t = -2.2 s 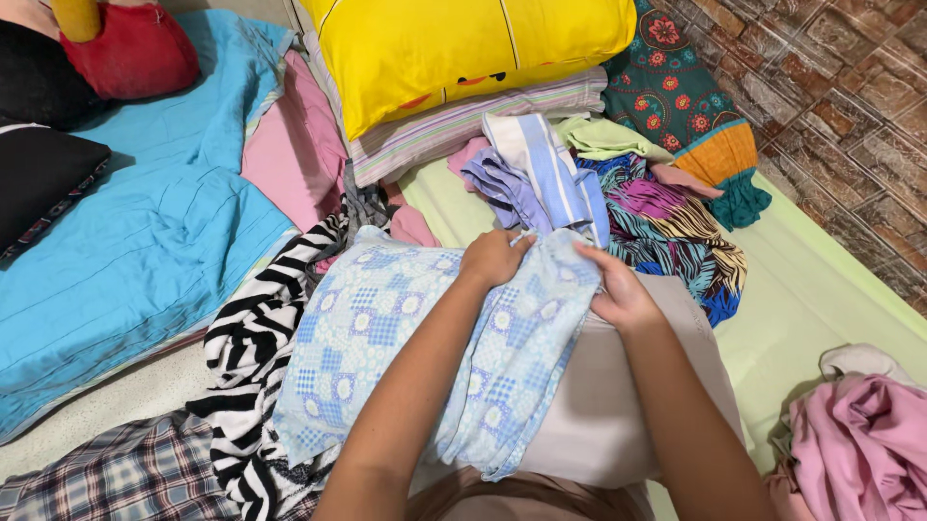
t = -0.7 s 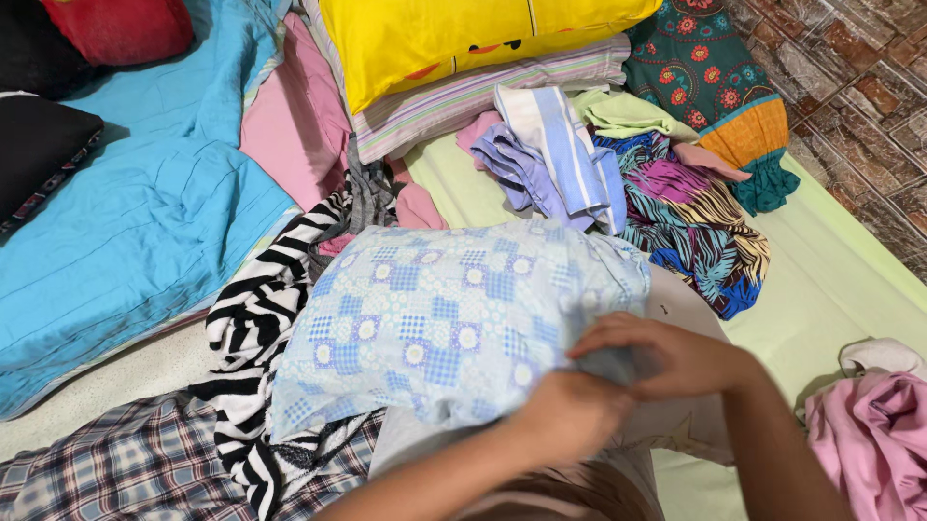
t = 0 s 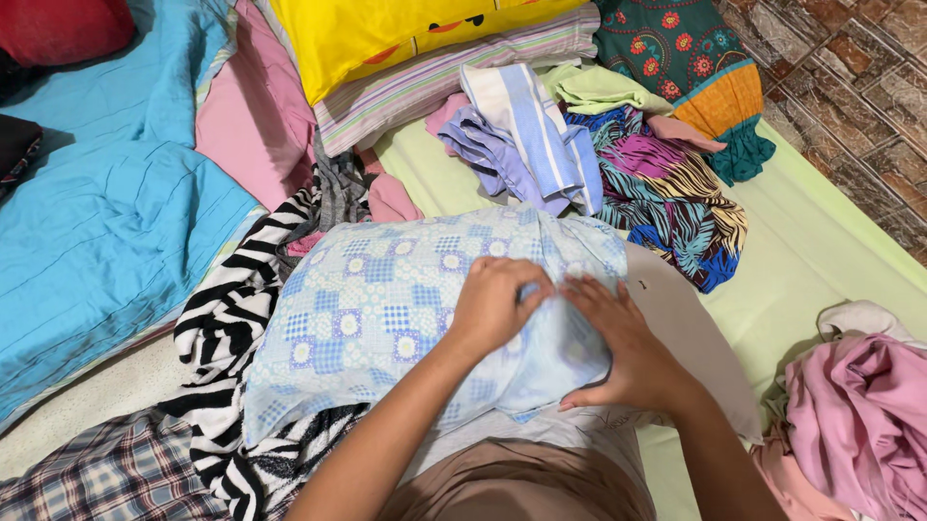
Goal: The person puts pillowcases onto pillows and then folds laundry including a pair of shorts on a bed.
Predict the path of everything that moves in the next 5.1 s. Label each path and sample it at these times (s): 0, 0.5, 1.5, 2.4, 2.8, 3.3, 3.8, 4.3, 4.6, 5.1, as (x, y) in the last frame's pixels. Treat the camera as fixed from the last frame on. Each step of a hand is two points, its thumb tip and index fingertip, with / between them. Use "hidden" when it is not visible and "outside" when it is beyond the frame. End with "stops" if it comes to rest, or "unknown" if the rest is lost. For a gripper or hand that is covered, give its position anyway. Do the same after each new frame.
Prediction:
light blue patchwork-print pillowcase: (427, 318) (414, 306) (366, 299) (406, 298) (430, 268) (430, 252) (479, 253) (479, 257) (481, 261) (467, 269)
pale grey pillow with star print: (659, 340) (652, 332) (636, 339) (663, 336) (642, 318) (623, 296) (650, 314) (650, 335) (650, 335) (661, 332)
left hand: (551, 295)/(545, 292) (540, 372)/(525, 291) (494, 271)/(465, 255) (598, 276)/(598, 242) (602, 268)/(604, 227) (558, 251)/(552, 244) (625, 290)/(601, 244) (612, 275)/(589, 235) (648, 267)/(635, 234) (647, 243)/(629, 222)
right hand: (563, 401)/(567, 283) (581, 332)/(566, 303) (531, 248)/(540, 241) (580, 247)/(586, 230) (625, 254)/(633, 228) (586, 304)/(601, 269) (652, 273)/(643, 304) (696, 286)/(679, 286) (686, 286)/(670, 284) (692, 296)/(693, 298)

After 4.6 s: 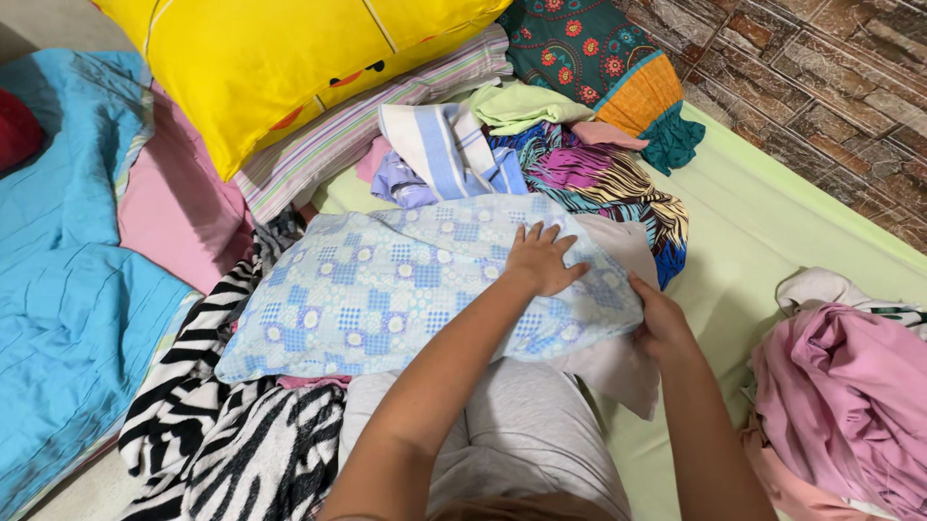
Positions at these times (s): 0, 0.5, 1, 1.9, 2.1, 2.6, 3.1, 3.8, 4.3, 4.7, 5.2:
light blue patchwork-print pillowcase: (427, 289) (414, 300) (401, 298) (254, 406) (272, 369) (295, 346) (295, 344) (317, 343) (327, 339) (348, 345) (338, 377)
pale grey pillow with star print: (616, 330) (623, 326) (615, 316) (518, 345) (512, 359) (525, 358) (527, 371) (550, 392) (545, 427) (564, 449) (607, 382)
left hand: (587, 267)/(573, 234) (588, 241)/(569, 222) (574, 214)/(550, 226) (410, 319)/(400, 337) (376, 324)/(358, 307) (413, 285)/(385, 268) (430, 221)/(434, 221) (496, 254)/(501, 244) (495, 318)/(494, 258) (480, 385)/(490, 327) (536, 388)/(531, 355)
right hand: (634, 277)/(620, 277) (644, 285)/(649, 285) (649, 278)/(631, 285) (570, 349)/(562, 259) (565, 365)/(556, 285) (585, 388)/(578, 315) (574, 405)/(567, 313) (498, 290)/(488, 263) (524, 274)/(528, 279) (565, 294)/(579, 296) (616, 387)/(612, 311)

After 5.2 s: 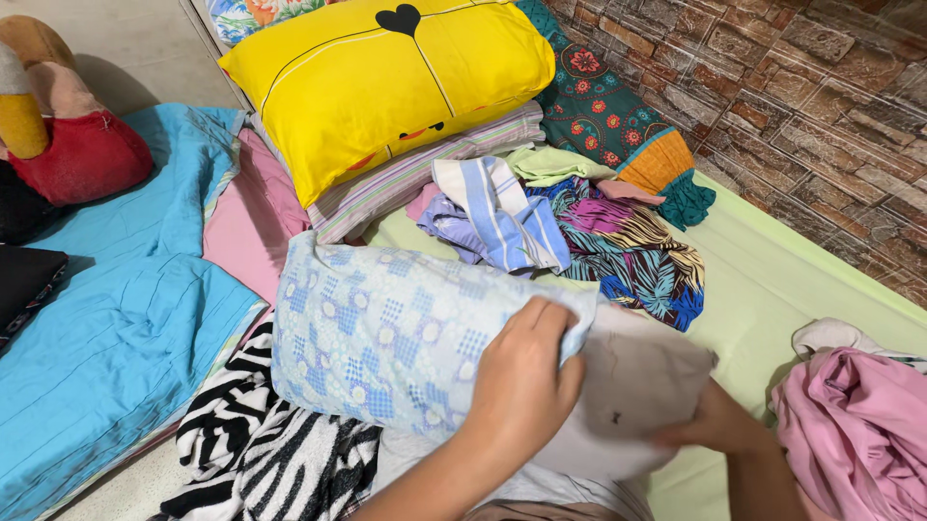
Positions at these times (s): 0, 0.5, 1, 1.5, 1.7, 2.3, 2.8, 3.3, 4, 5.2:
light blue patchwork-print pillowcase: (420, 340) (428, 306) (430, 305) (386, 304) (384, 298) (388, 298) (391, 306) (397, 297) (425, 289) (457, 314)
pale grey pillow with star print: (626, 394) (603, 352) (596, 353) (544, 290) (536, 269) (540, 257) (538, 254) (557, 242) (605, 242) (642, 316)
left hand: (574, 360)/(571, 331) (581, 271)/(573, 262) (559, 321)/(559, 312) (474, 288)/(465, 284) (471, 296)/(457, 293) (501, 304)/(491, 299) (555, 349)/(544, 337) (562, 325)/(555, 313) (585, 292)/(572, 282) (659, 382)/(666, 375)
right hand: (634, 397)/(630, 333) (616, 278)/(621, 262) (630, 343)/(629, 348) (594, 282)/(570, 281) (584, 255)/(564, 259) (583, 230)/(561, 234) (576, 227)/(555, 237) (610, 251)/(572, 257) (604, 290)/(588, 299) (668, 355)/(665, 362)

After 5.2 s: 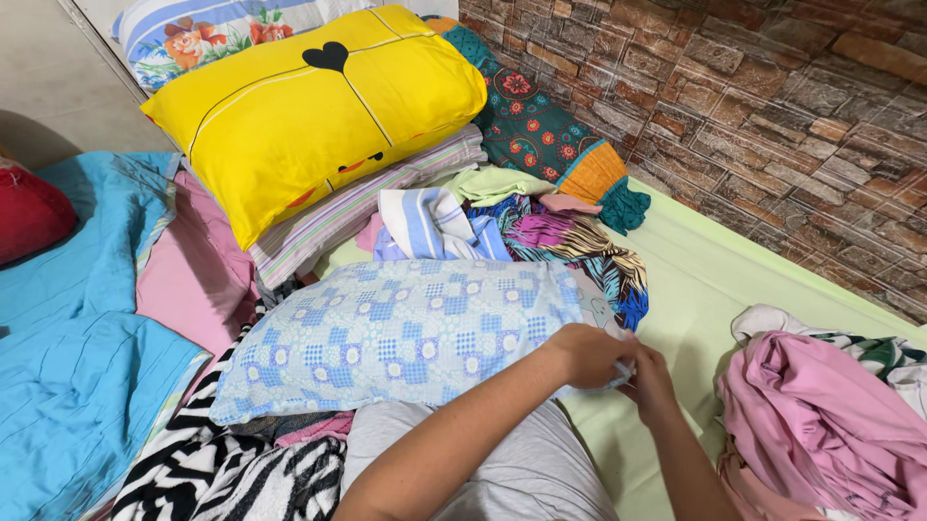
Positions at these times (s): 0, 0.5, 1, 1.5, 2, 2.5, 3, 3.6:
light blue patchwork-print pillowcase: (420, 333) (424, 335) (429, 340) (402, 334) (416, 338) (436, 342) (445, 324) (455, 344)
pale grey pillow with star print: (597, 311) (599, 316) (601, 320) (567, 329) (574, 404) (609, 342) hidden hidden
left hand: (618, 373)/(625, 365) (664, 404)/(683, 391) (598, 352)/(577, 310) (533, 262)/(526, 259) (606, 281)/(607, 282) (588, 337)/(578, 339) (573, 381)/(571, 356) (567, 512)/(514, 497)
right hand: (627, 345)/(626, 351) (612, 394)/(598, 390) (610, 323)/(585, 327) (554, 351)/(559, 312) (558, 349)/(561, 324) (590, 359)/(570, 368) (583, 340)/(561, 342) (621, 329)/(629, 310)

